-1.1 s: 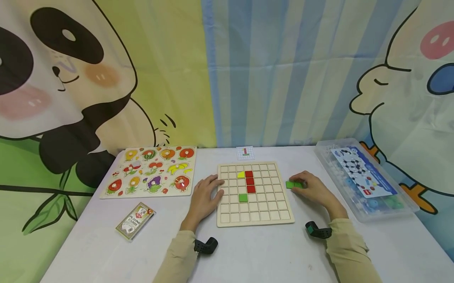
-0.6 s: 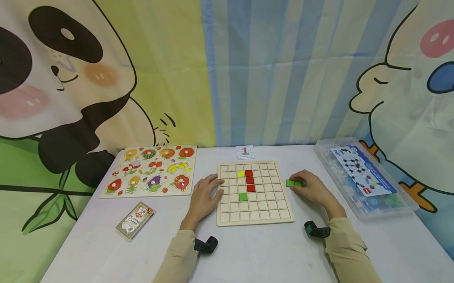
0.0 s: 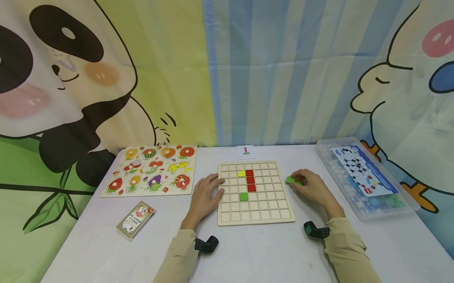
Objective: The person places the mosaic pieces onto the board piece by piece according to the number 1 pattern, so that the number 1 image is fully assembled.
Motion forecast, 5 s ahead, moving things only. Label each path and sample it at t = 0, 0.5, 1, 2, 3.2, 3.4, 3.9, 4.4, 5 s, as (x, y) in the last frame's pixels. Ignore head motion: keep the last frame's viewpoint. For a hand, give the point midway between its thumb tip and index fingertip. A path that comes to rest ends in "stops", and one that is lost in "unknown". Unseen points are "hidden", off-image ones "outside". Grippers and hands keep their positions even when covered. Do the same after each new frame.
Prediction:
green square mosaic tile: (289, 180) (284, 181) (276, 184) (260, 191) (252, 195) stops
right hand: (290, 181) (283, 182) (274, 185) (259, 192) (254, 196) (262, 189) (281, 180) (292, 178) (294, 183)

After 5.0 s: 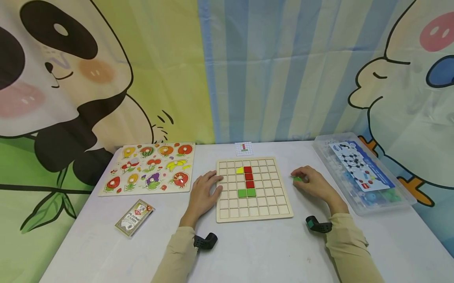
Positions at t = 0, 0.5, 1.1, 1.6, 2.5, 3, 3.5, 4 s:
green square mosaic tile: (297, 180) (298, 181) (298, 179) (291, 176) (279, 181) (271, 186) (264, 189) (261, 191)
right hand: (292, 179) (292, 181) (292, 179) (289, 178) (275, 183) (266, 189) (258, 194) (256, 196)

